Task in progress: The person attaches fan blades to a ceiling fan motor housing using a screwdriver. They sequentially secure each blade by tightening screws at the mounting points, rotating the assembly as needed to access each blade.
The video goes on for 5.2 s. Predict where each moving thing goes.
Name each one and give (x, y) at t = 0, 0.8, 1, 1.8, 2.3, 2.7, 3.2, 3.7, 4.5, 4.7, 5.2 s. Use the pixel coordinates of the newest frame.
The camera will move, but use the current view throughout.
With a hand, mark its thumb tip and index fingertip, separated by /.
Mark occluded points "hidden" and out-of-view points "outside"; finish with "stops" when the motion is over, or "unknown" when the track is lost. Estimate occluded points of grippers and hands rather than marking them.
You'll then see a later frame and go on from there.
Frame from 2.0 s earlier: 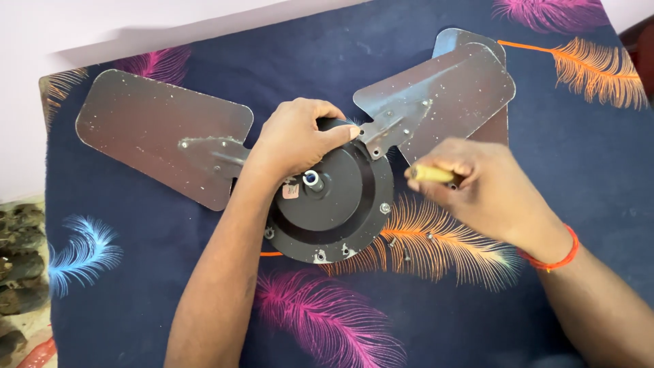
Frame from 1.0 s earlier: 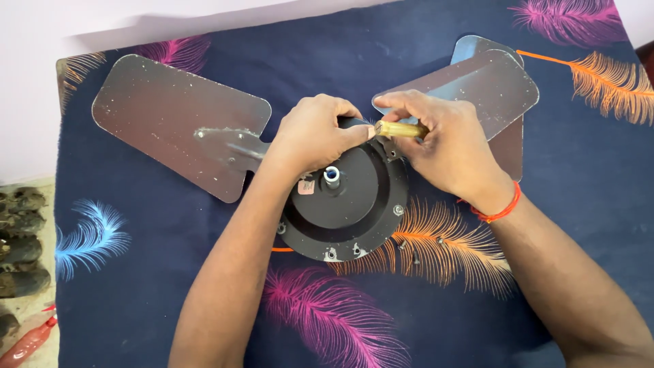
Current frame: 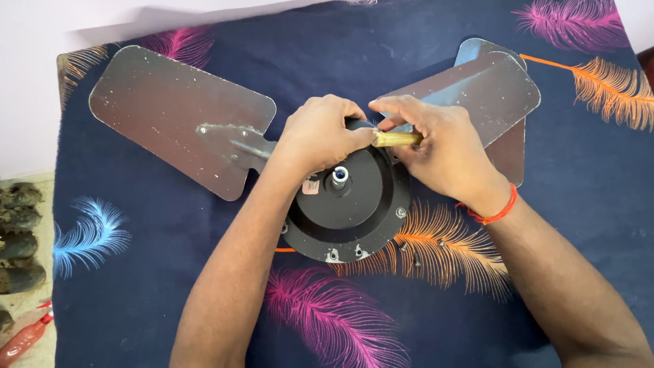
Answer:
yellow screwdriver: (399, 139) (397, 132) (394, 136) (421, 77) (424, 90) (422, 91) (408, 95) (416, 103) (411, 104) (411, 99) (404, 106)
brown metal fan blade: (474, 97) (482, 95) (484, 92) (497, 87) stops
right hand: (388, 140)/(379, 102) (399, 141)/(381, 119) (399, 143)/(382, 128) (416, 98)/(413, 76) (415, 100)/(458, 56) (413, 102)/(454, 60) (405, 110)/(430, 71) (402, 114)/(432, 76) (399, 116)/(432, 78) (399, 115)/(433, 76) (391, 121)/(418, 84)

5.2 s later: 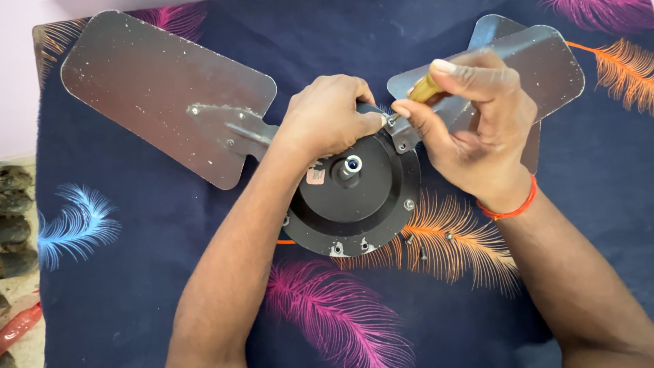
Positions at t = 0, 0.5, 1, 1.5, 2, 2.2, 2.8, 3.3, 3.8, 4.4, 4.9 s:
yellow screwdriver: (422, 90) (428, 75) (414, 101) (421, 87) (423, 84) (420, 89) (420, 93) (427, 82) (417, 87) (442, 67) (424, 77)
right hand: (405, 106)/(441, 66) (420, 99)/(459, 53) (400, 116)/(432, 79) (408, 106)/(446, 61) (417, 102)/(450, 60) (409, 103)/(439, 60) (403, 104)/(436, 63) (411, 100)/(448, 55) (403, 105)/(438, 74) (422, 83)/(476, 31) (402, 94)/(445, 32)

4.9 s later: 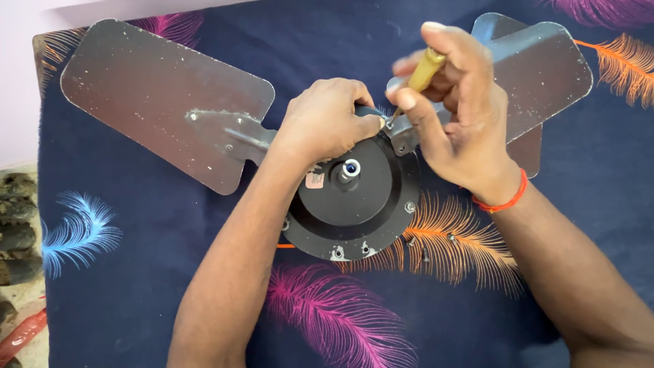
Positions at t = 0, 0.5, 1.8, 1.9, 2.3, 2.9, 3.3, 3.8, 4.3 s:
yellow screwdriver: (420, 77) (429, 65) (423, 72) (426, 72) stops
right hand: (399, 94)/(440, 31) (409, 87)/(460, 12) (398, 99)/(442, 29) (397, 99)/(445, 29) (409, 90)/(460, 22) (416, 95)/(464, 12) (413, 95)/(463, 15) (408, 99)/(453, 31) (407, 97)/(450, 32)

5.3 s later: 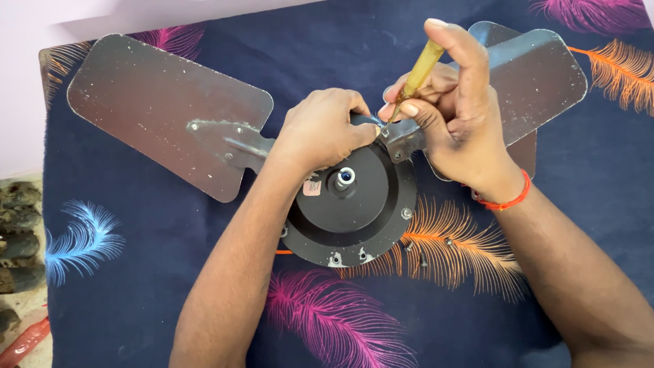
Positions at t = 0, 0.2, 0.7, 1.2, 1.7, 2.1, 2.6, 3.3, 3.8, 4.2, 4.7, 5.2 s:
yellow screwdriver: (417, 77) (416, 78) (418, 80) (416, 82) (423, 79) (430, 70) (429, 69) (429, 66) (431, 68) (429, 72) stops
right hand: (402, 102)/(437, 31) (401, 100)/(438, 32) (402, 98)/(441, 35) (400, 97)/(438, 39) (404, 99)/(446, 39) (418, 100)/(465, 15) (412, 93)/(460, 17) (413, 89)/(460, 7) (413, 86)/(465, 14) (413, 95)/(461, 20) (411, 101)/(456, 29) (411, 102)/(453, 31)

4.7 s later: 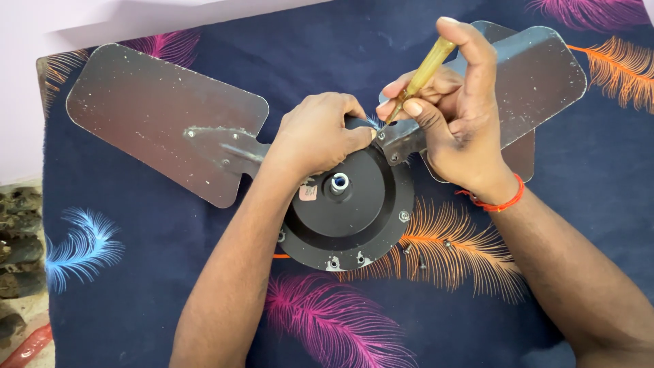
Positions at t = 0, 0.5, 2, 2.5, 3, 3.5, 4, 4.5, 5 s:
yellow screwdriver: (421, 78) (423, 78) (418, 76) (415, 81) (410, 81) (407, 85) stops
right hand: (407, 103)/(449, 30) (407, 104)/(446, 33) (403, 105)/(439, 34) (402, 106)/(434, 43) (400, 108)/(431, 38) (396, 106)/(428, 45) (392, 107)/(420, 52) stops

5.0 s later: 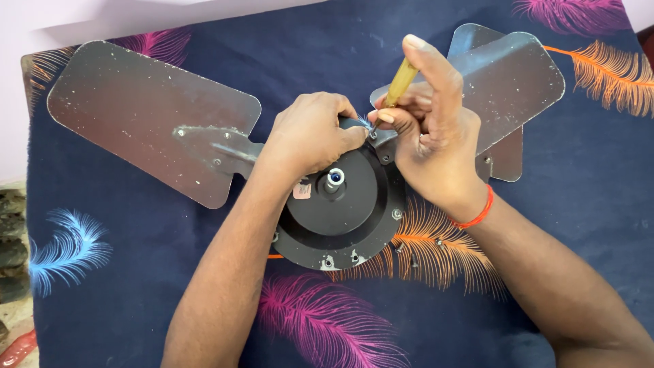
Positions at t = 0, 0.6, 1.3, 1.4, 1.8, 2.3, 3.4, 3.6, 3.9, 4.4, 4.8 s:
yellow screwdriver: (398, 87) (400, 89) (403, 78) (404, 78) (400, 84) (411, 81) (414, 76) (412, 77) (409, 83) (403, 86) (401, 94)
right hand: (385, 102)/(418, 50) (384, 107)/(421, 56) (390, 98)/(424, 36) (391, 98)/(424, 38) (390, 99)/(421, 46) (399, 97)/(438, 36) (397, 98)/(437, 24) (396, 98)/(435, 37) (395, 100)/(432, 45) (392, 101)/(425, 50) (391, 106)/(419, 58)

